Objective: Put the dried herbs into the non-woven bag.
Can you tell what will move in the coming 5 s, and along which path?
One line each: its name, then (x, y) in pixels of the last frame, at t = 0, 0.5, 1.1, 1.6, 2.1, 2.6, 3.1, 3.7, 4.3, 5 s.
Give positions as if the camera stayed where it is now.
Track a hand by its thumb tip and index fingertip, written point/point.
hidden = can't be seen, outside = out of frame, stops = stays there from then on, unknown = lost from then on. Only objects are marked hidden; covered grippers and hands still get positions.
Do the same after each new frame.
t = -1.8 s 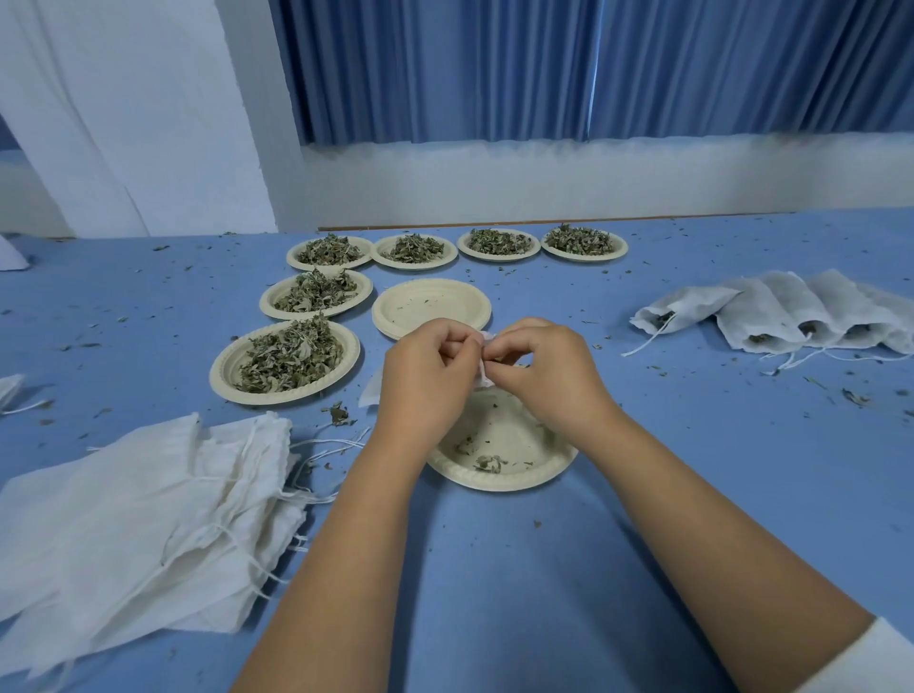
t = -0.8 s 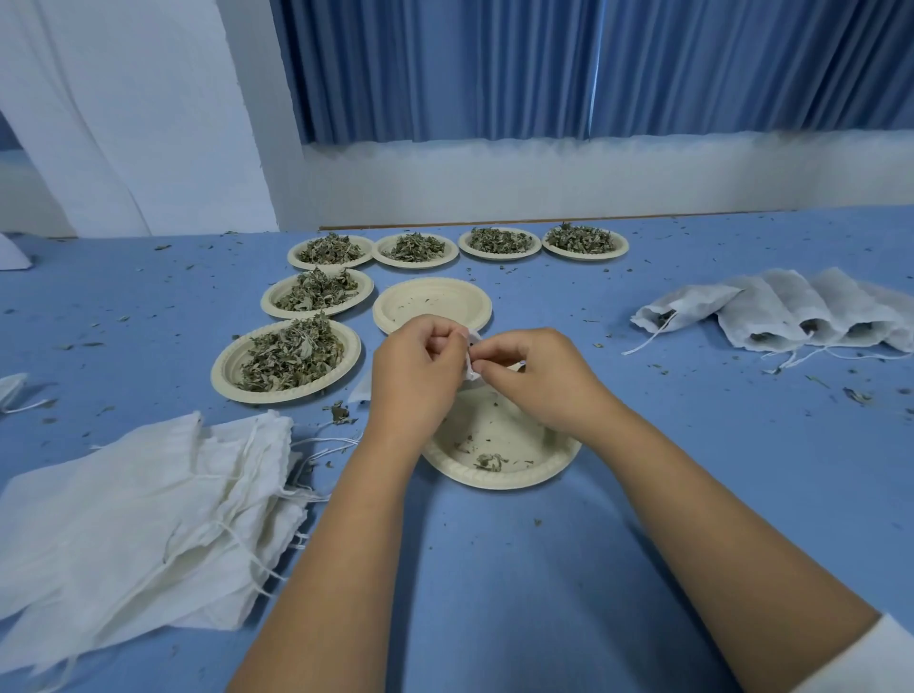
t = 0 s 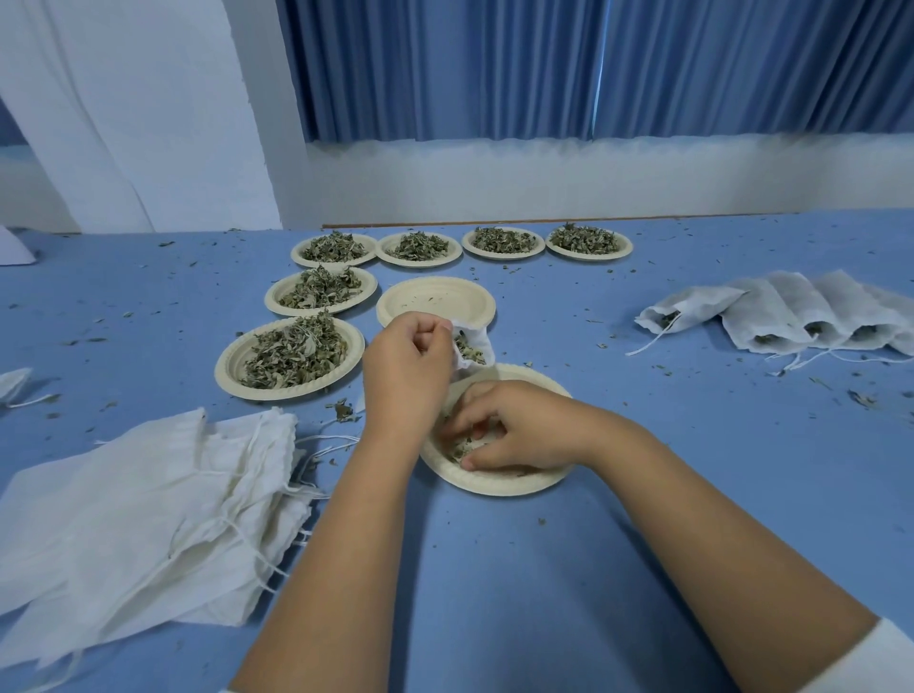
white non-woven drawstring bag: (470, 351) (470, 352) (473, 360) (471, 352) (480, 363) (467, 350) (469, 351) (478, 356) (490, 356) (505, 346)
pinch of dried herb crumbs: (460, 451) (467, 406) (476, 348) hidden hidden hidden hidden hidden hidden hidden
left hand: (442, 318)/(451, 330) (440, 321)/(451, 331) (460, 325)/(473, 332) (453, 320)/(467, 328) (465, 334)/(481, 339) (434, 319)/(447, 330) (433, 318)/(446, 329) (453, 322)/(466, 327) (465, 324)/(477, 332) (488, 324)/(497, 332)
right hand: (458, 463)/(438, 438) (451, 454)/(448, 459) (479, 357)/(477, 347) (477, 350)/(463, 360) (473, 387)/(470, 391) (489, 381)/(498, 371) (484, 462)/(482, 467) (493, 340)/(484, 331) (481, 371)/(499, 377) (483, 351)/(500, 359)

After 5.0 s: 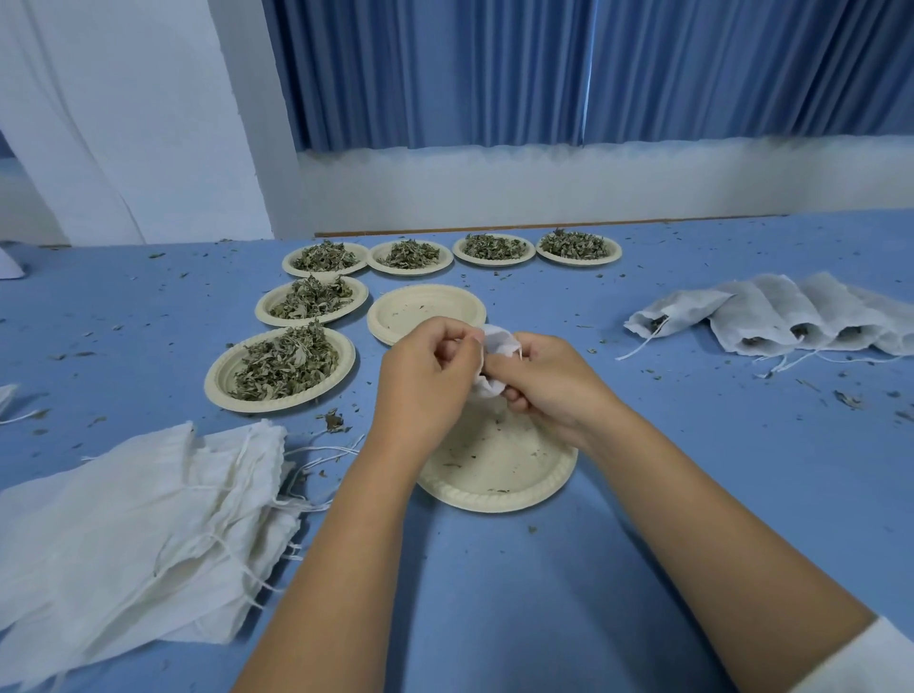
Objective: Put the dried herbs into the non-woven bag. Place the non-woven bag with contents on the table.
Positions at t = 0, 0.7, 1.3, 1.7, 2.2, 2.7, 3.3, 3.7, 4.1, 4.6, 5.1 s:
white non-woven drawstring bag: (494, 354) (468, 351) (467, 365) (468, 361) (465, 361) (472, 356) (494, 333) (576, 303) (607, 310) (648, 318) (634, 308)
white non-woven drawstring bag: (676, 313) (676, 313) (676, 313) (676, 313) (676, 313) (676, 313) (676, 313) (676, 313) (676, 313) (707, 302) (711, 314)
left hand: (476, 333)/(485, 340) (483, 357)/(477, 327) (440, 363)/(447, 355) (452, 354)/(454, 344) (468, 363)/(448, 354) (460, 345)/(450, 341) (487, 353)/(503, 330) (513, 342)/(515, 322) (526, 336)/(531, 321) (540, 347)/(551, 337) (493, 356)/(505, 342)
right hand: (473, 359)/(489, 367) (482, 343)/(481, 372) (472, 358)/(464, 377) (478, 341)/(479, 371) (470, 355)/(467, 383) (484, 346)/(490, 367) (506, 345)/(494, 351) (575, 317)/(571, 315) (611, 337)/(632, 304) (668, 340)/(654, 331) (633, 316)/(649, 299)

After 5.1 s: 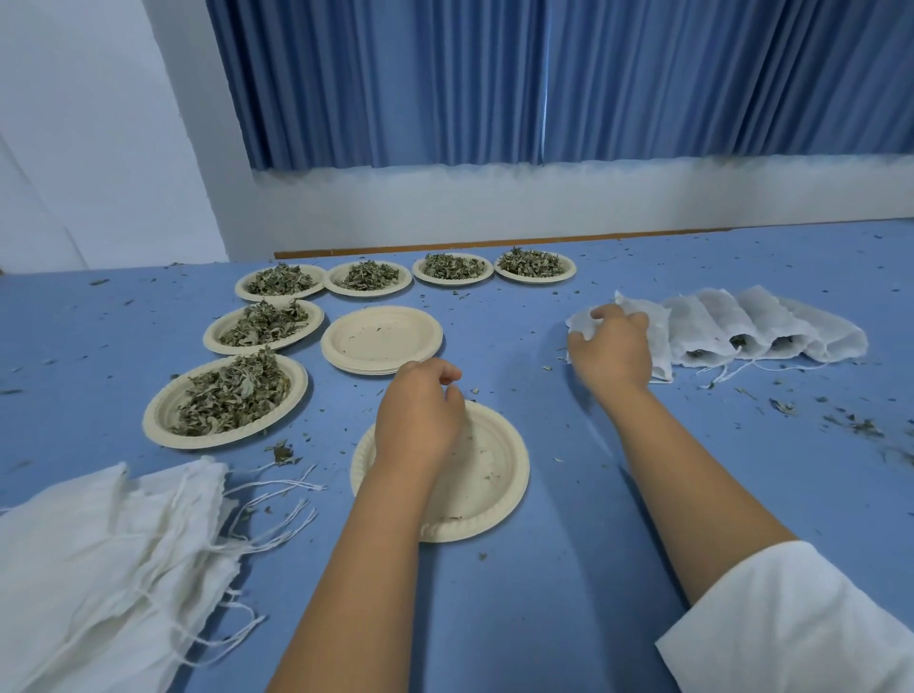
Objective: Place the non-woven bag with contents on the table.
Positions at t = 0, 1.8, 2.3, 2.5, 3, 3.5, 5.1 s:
nearly empty paper plate: (448, 470) (381, 336) stops
paper plate of dried herbs: (226, 399) (226, 399) (226, 399) (233, 398) (256, 394) (446, 453) (428, 459)
left hand: (444, 380)/(456, 364) (366, 386)/(370, 392) (294, 380)/(304, 384) unknown
right hand: (582, 333)/(597, 316) (414, 365)/(417, 340) (312, 383)/(327, 386) unknown

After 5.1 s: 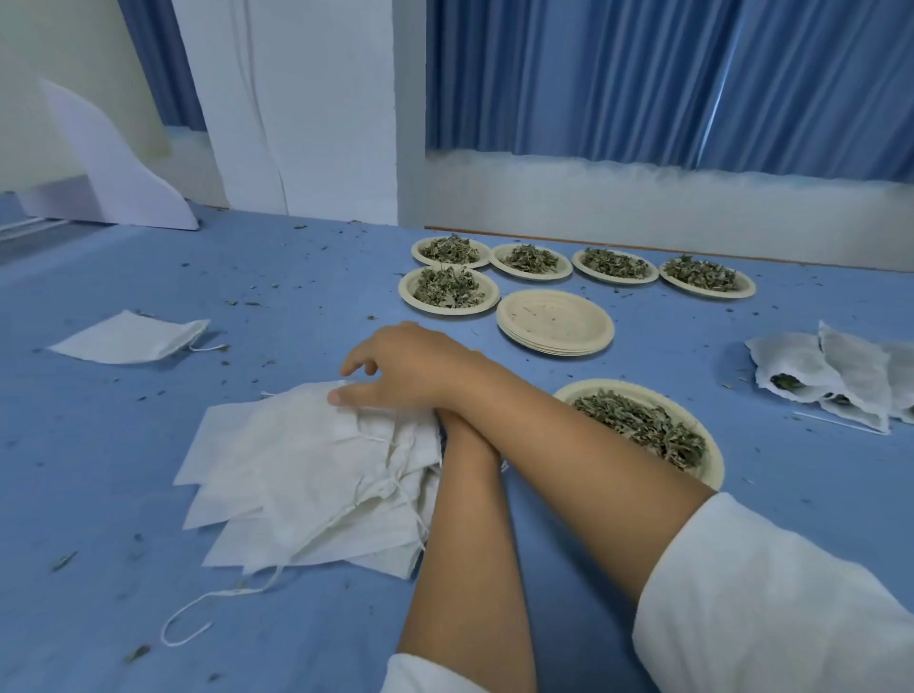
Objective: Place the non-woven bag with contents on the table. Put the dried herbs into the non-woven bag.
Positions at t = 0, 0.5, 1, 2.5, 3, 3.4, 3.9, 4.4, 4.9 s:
white non-woven drawstring bag: (293, 407) (308, 383) (500, 298) (594, 359) (573, 361) (541, 336) (568, 361) (588, 376) (591, 366)
clump of dried herbs: hidden hidden hidden hidden hidden hidden hidden (621, 416) (641, 396)
right hand: (327, 392)/(340, 372) (352, 373)/(370, 376) (541, 327)/(545, 300) (584, 371)/(590, 351) (606, 356)/(604, 347) (556, 386)/(540, 380) (612, 379)/(609, 385) (603, 430)/(592, 408) (628, 391)/(630, 382)

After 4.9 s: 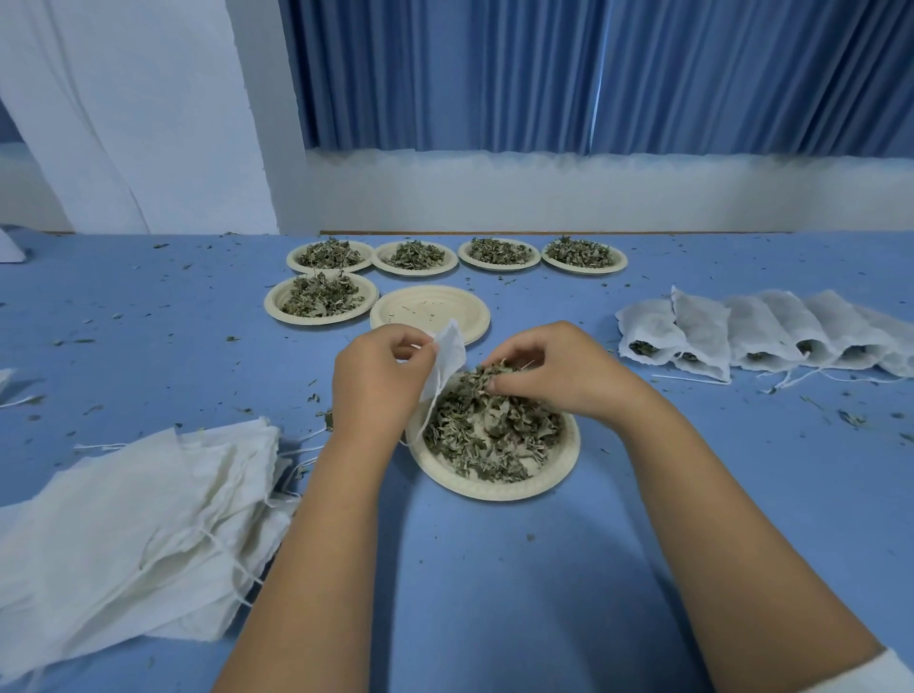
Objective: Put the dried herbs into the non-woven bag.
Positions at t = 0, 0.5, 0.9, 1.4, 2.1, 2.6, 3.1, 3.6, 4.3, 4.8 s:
white non-woven drawstring bag: (444, 361) (451, 371) (449, 380) (454, 374) (451, 373) (466, 378) (439, 379) (463, 390) (431, 382) (421, 382)
clump of dried herbs: (491, 386) (492, 361) (482, 350) (488, 379) (475, 373) (483, 400) (462, 363) (487, 373) (507, 387) hidden
left hand: (430, 340)/(435, 342) (439, 345)/(448, 347) (449, 342)/(457, 356) (457, 349)/(469, 362) (460, 351)/(466, 362) (469, 366)/(483, 371) (435, 344)/(445, 345) (458, 348)/(471, 352) (409, 342)/(426, 346) (399, 336)/(414, 340)
right hand: (479, 383)/(479, 373) (489, 350)/(490, 336) (482, 338)/(484, 328) (477, 384)/(466, 365) (461, 371)/(479, 347) (471, 376)/(468, 381) (449, 380)/(454, 364) (462, 385)/(479, 384) (487, 356)/(470, 366) (449, 447)/(437, 396)

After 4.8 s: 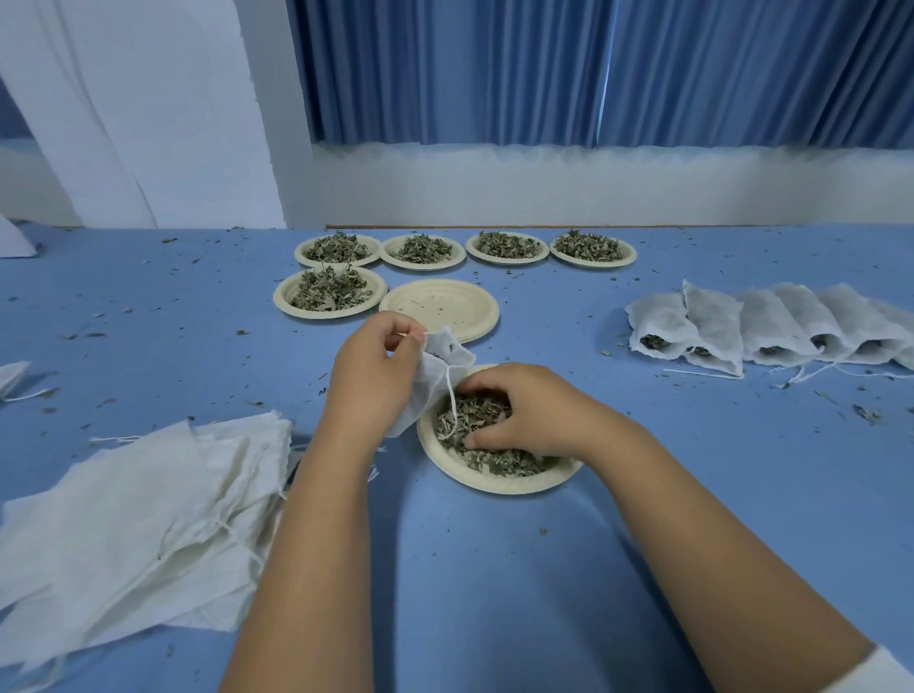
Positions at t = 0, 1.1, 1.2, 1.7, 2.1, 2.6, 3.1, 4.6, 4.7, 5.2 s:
white non-woven drawstring bag: (433, 376) (467, 379) (467, 382) (458, 385) (460, 393) (462, 386) (469, 393) (480, 397) (478, 396) (465, 382)
clump of dried herbs: (483, 414) (493, 326) (481, 329) (487, 361) (478, 357) (483, 352) (489, 363) (494, 368) (491, 369) (474, 364)
left hand: (410, 329)/(426, 334) (451, 340)/(462, 348) (454, 341)/(465, 347) (453, 344)/(479, 348) (462, 346)/(470, 355) (465, 339)/(473, 349) (472, 345)/(469, 355) (477, 359)/(487, 368) (470, 355)/(481, 366) (447, 345)/(462, 350)
right hand: (460, 441)/(448, 390) (488, 330)/(488, 328) (479, 334)/(477, 329) (486, 381)/(482, 369) (483, 371)/(472, 361) (478, 372)/(480, 370) (494, 382)/(487, 384) (485, 387)/(491, 374) (479, 384)/(489, 370) (473, 358)/(476, 361)

